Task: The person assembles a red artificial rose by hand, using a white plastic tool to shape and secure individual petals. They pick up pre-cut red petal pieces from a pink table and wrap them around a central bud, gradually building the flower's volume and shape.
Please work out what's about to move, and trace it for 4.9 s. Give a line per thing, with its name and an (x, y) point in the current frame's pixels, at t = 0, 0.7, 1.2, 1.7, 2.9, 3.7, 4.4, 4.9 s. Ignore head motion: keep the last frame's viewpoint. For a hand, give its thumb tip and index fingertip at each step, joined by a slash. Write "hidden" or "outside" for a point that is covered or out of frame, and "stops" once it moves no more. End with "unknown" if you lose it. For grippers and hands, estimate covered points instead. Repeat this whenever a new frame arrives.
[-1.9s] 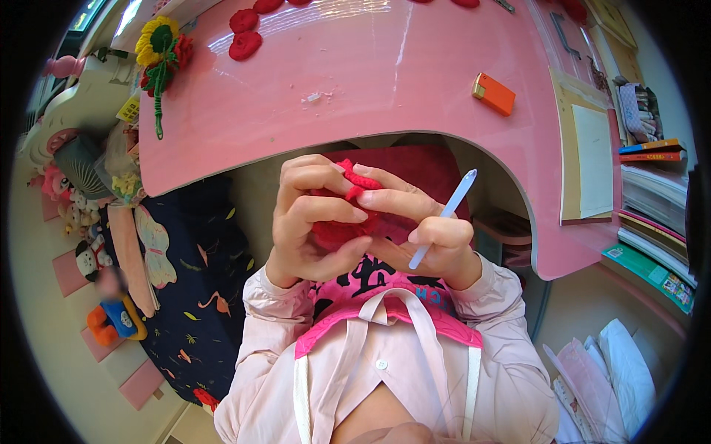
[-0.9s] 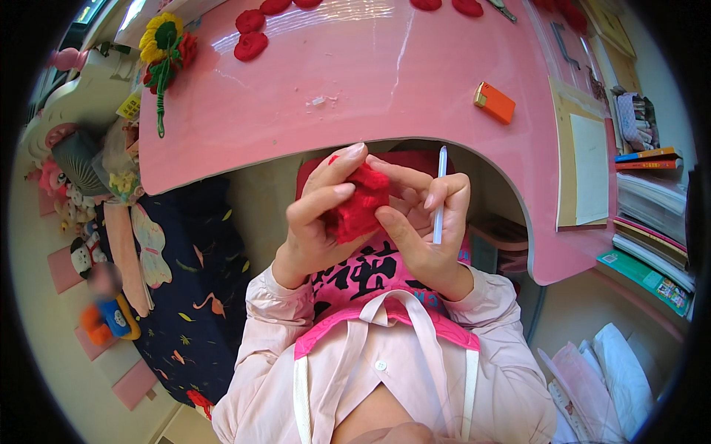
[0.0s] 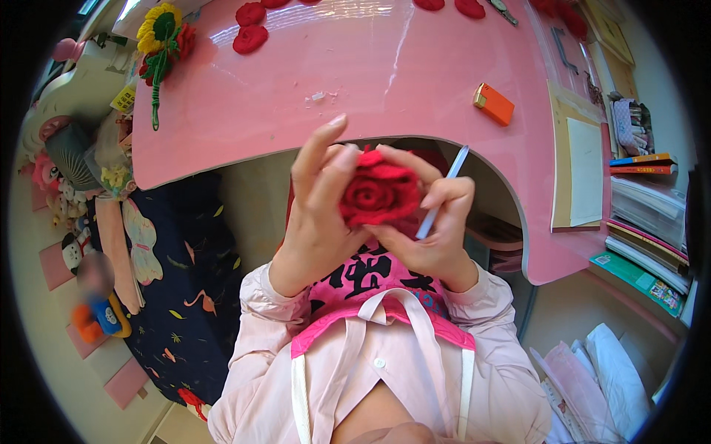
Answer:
red crocheted rose: (378, 193) (387, 191) (384, 185) (387, 200) (390, 215) (335, 160) (368, 134) (364, 192)
translucent white glue stick: (442, 193) (449, 180) (449, 175) (449, 191) (445, 200) (535, 44) (516, 29) (485, 83)
red crocheted petal: (470, 8) (470, 8) (470, 8) (470, 8) (470, 8) (470, 8) (453, 39) (412, 122)
left hand: (387, 206)/(344, 141) (379, 234)/(373, 139) (347, 160)/(342, 130) (372, 183)/(379, 160) (352, 227)/(340, 157) (372, 187)/(334, 126) (400, 173)/(384, 89) (391, 222)/(387, 128)
right hand: (373, 229)/(431, 195) (374, 226)/(436, 184) (373, 217)/(432, 181) (380, 235)/(436, 198) (382, 247)/(434, 208) (499, 52)/(524, 37) (469, 37)/(511, 38) (437, 118)/(483, 103)

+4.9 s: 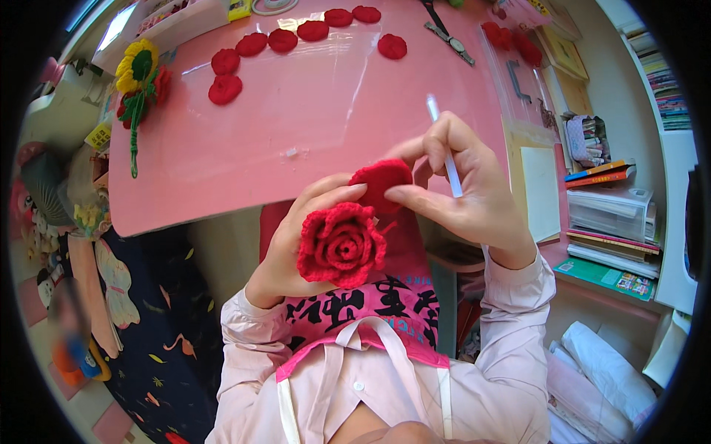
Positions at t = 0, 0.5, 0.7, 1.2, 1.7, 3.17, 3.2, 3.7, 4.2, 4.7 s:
red crocheted rose: (341, 245) (345, 275) (349, 280) (350, 277) (341, 272) (353, 258) (353, 258) (351, 257) (349, 264) (349, 271)
translucent white glue stick: (444, 145) (450, 224) (459, 228) (451, 239) (433, 249) (441, 222) (441, 222) (435, 226) (449, 227) (454, 241)
red crocheted petal: (381, 183) (405, 243) (401, 238) (388, 249) (376, 254) (375, 238) (375, 238) (375, 234) (384, 225) (403, 244)
left hand: (365, 268)/(359, 188) (381, 300)/(354, 221) (378, 305)/(361, 220) (373, 306)/(357, 210) (370, 300)/(352, 206) (379, 269)/(355, 215) (380, 270)/(356, 215) (380, 272)/(356, 215) (379, 282)/(353, 229) (380, 273)/(351, 241)
right hand: (402, 180)/(442, 164) (393, 255)/(441, 234) (389, 257)/(440, 242) (389, 258)/(430, 253) (394, 260)/(416, 262) (396, 241)/(430, 235) (396, 241)/(429, 236) (391, 243)/(423, 238) (394, 237)/(433, 236) (400, 251)/(439, 243)

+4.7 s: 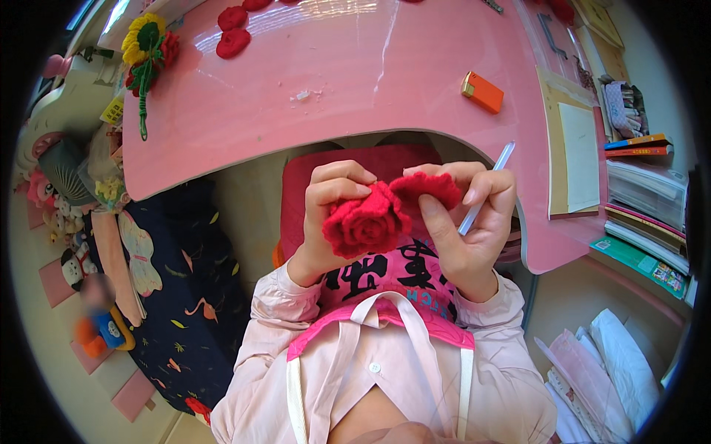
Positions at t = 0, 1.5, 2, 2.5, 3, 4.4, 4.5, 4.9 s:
translucent white glue stick: (487, 189) (465, 206) (491, 198) (476, 202) (471, 196) (439, 205) (447, 199) (450, 193)
red crocheted petal: (425, 190) (394, 191) (423, 175) (405, 206) (404, 201) (376, 192) (387, 185) (392, 188)
left hand: (401, 227)/(365, 185) (400, 255)/(376, 170) (400, 238)/(367, 169) (378, 230)/(367, 177) (359, 197)/(352, 178) (315, 170)/(358, 156) (315, 175)/(367, 155) (313, 185)/(361, 170)
right hand: (423, 199)/(469, 190) (410, 205)/(441, 216) (430, 195)/(467, 194) (400, 222)/(450, 204) (402, 218)/(452, 197) (381, 232)/(408, 187) (383, 231)/(413, 183) (406, 228)/(424, 181)

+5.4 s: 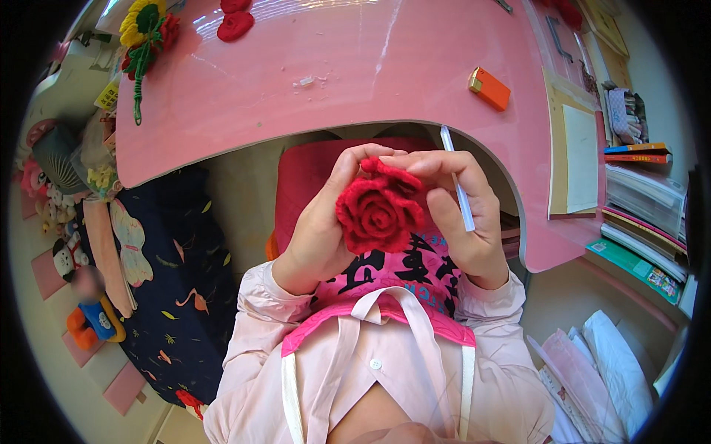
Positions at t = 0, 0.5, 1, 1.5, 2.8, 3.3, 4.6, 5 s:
red crocheted rose: (378, 212) (388, 204) (388, 196) (384, 188) (371, 244) (371, 246) (365, 224) (378, 224)
translucent white glue stick: (458, 179) (450, 175) (459, 173) (459, 176) (482, 207) (478, 207) (469, 204) (468, 216)
red crocheted petal: (392, 175) (390, 158) (398, 153) (407, 143) (413, 204) (406, 203) (394, 192) (391, 192)
left hand: (339, 151)/(388, 149) (318, 192)/(373, 130) (385, 241)/(367, 186) (402, 245)/(337, 152) (378, 256)/(371, 233) (379, 264)/(367, 226) (404, 258)/(356, 155) (411, 247)/(388, 164)
right hand: (414, 217)/(420, 164) (370, 246)/(418, 147) (375, 237)/(427, 144) (373, 230)/(434, 151) (422, 211)/(462, 216) (417, 213)/(457, 214) (410, 204)/(449, 210) (412, 242)/(450, 224)

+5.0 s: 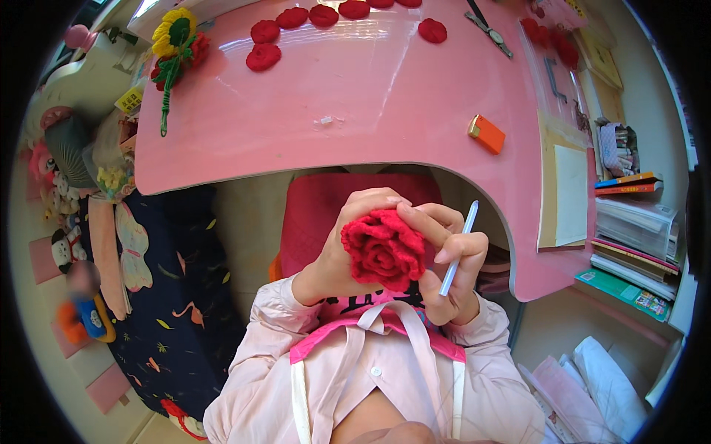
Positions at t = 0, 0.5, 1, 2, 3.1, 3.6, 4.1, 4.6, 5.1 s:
red crocheted rose: (383, 252) (388, 260) (379, 236) (376, 245) (351, 270) (361, 252) (359, 253) (363, 248) (371, 242)
translucent white glue stick: (460, 248) (459, 254) (475, 225) (483, 236) (476, 256) (478, 235) (474, 222) (471, 236) (460, 238)
red crocheted petal: (397, 225) (404, 234) (401, 208) (405, 209) (391, 241) (405, 223) (404, 212) (400, 219) (390, 216)
left hand: (411, 274)/(396, 202) (413, 260)/(395, 213) (405, 256)/(388, 195) (409, 274)/(386, 173) (384, 262)/(373, 202) (390, 280)/(358, 216) (395, 273)/(364, 214) (392, 281)/(371, 211) (407, 259)/(377, 191)
right hand: (412, 269)/(445, 254) (366, 282)/(439, 256) (438, 248)/(465, 222) (422, 222)/(468, 234) (400, 267)/(451, 273) (409, 242)/(454, 241) (419, 227)/(456, 224) (406, 237)/(447, 240) (376, 291)/(442, 244)

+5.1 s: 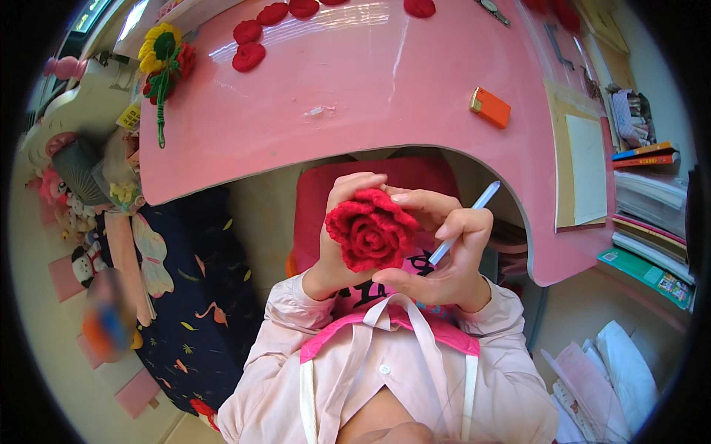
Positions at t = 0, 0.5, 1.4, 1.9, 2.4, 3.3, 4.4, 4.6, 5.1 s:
red crocheted rose: (370, 233) (375, 224) (391, 235) (390, 233) (384, 223) (389, 232) (373, 258) (367, 257) (363, 247)
translucent white glue stick: (463, 223) (449, 208) (458, 205) (460, 207) (460, 208) (475, 207) (481, 235) (474, 245) (461, 229)
red crocheted petal: (387, 204) (392, 189) (404, 200) (404, 197) (401, 191) (412, 198) (395, 225) (388, 227) (378, 219)
left hand: (412, 248)/(370, 179) (410, 226)/(367, 186) (409, 247)/(383, 192) (403, 249)/(385, 196) (404, 252)/(384, 182) (409, 258)/(393, 174) (402, 265)/(376, 219) (405, 266)/(371, 213) (399, 268)/(369, 201)
right hand: (376, 284)/(443, 231) (375, 261)/(433, 210) (386, 267)/(442, 210) (390, 264)/(443, 212) (406, 270)/(454, 211) (421, 208)/(461, 212) (407, 237)/(454, 243) (397, 244)/(446, 257) (394, 228)/(437, 235)

